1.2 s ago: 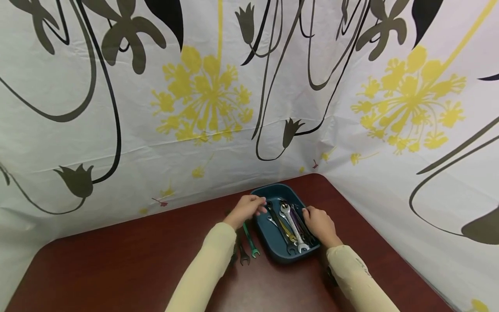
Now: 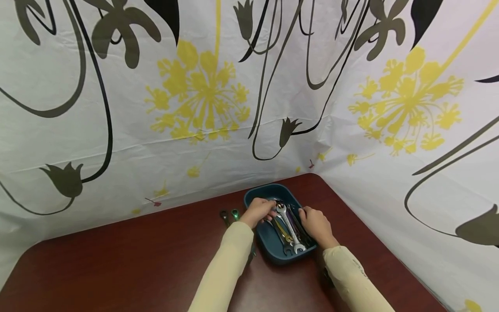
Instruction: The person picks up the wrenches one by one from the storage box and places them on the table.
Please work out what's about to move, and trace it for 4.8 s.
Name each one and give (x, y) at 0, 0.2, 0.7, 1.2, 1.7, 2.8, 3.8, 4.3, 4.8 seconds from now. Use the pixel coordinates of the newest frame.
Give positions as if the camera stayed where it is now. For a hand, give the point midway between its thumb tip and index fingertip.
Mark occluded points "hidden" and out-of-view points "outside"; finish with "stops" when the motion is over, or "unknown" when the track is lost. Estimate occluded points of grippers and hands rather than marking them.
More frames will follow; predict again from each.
black combination wrench: (278, 229) (278, 229) (278, 229) (278, 229) (278, 231) (274, 229) (280, 222) (281, 220) (280, 216)
left hand: (280, 206) (280, 208) (283, 217) (281, 222) (280, 226) (280, 229) (284, 220) (285, 215) (285, 213)

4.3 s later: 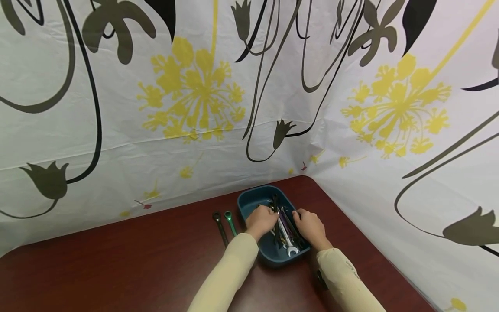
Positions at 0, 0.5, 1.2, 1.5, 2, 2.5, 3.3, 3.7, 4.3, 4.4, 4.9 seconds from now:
black combination wrench: (276, 222) (275, 218) (253, 206) (242, 210) (227, 217) (219, 230) (215, 237) stops
left hand: (279, 217) (279, 215) (259, 203) (247, 207) (232, 217) (223, 229) (220, 235) stops

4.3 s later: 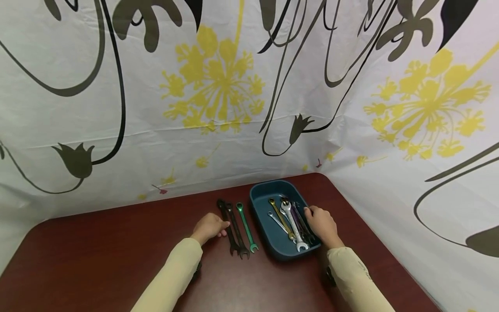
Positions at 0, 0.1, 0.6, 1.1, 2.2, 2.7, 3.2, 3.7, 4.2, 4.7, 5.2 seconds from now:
left hand: (232, 228) (232, 229) (231, 228) (231, 228) (232, 226) (237, 211) (266, 194) (292, 198) (297, 204) (300, 210) (300, 214)

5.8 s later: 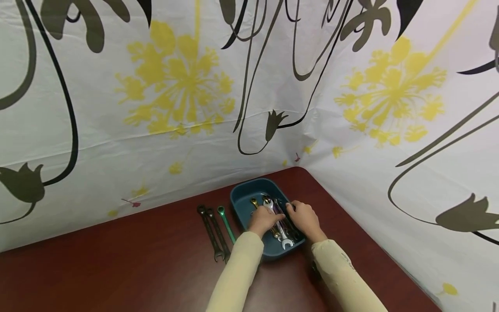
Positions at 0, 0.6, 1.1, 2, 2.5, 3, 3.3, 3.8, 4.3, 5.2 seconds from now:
large silver open-end wrench: (278, 224) (278, 224) (277, 224) (276, 225) (274, 224) (275, 223) (275, 223) (275, 219) (275, 213) (280, 208)
left hand: (283, 218) (283, 224) (281, 222) (279, 221) (279, 223) (280, 225) (279, 223) (279, 222) (281, 213) (286, 205)

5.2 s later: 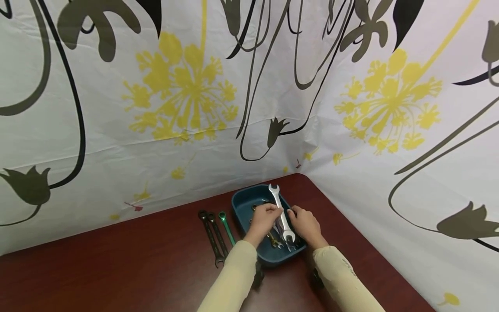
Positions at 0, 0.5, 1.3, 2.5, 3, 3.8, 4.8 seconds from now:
large silver open-end wrench: (281, 213) (279, 212) (249, 219) (195, 249) (194, 249) (199, 248) (201, 247)
left hand: (287, 210) (284, 208) (254, 213) (207, 242) stops

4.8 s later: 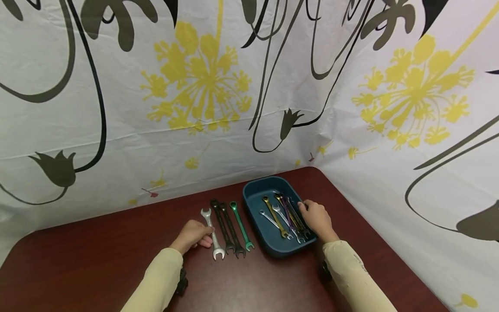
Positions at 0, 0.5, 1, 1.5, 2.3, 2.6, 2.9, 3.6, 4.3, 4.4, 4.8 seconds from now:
left hand: (217, 233) (216, 230) (216, 221) (229, 201) (267, 191) (277, 192) (287, 194) (294, 198) (293, 202) (293, 203) (291, 208)

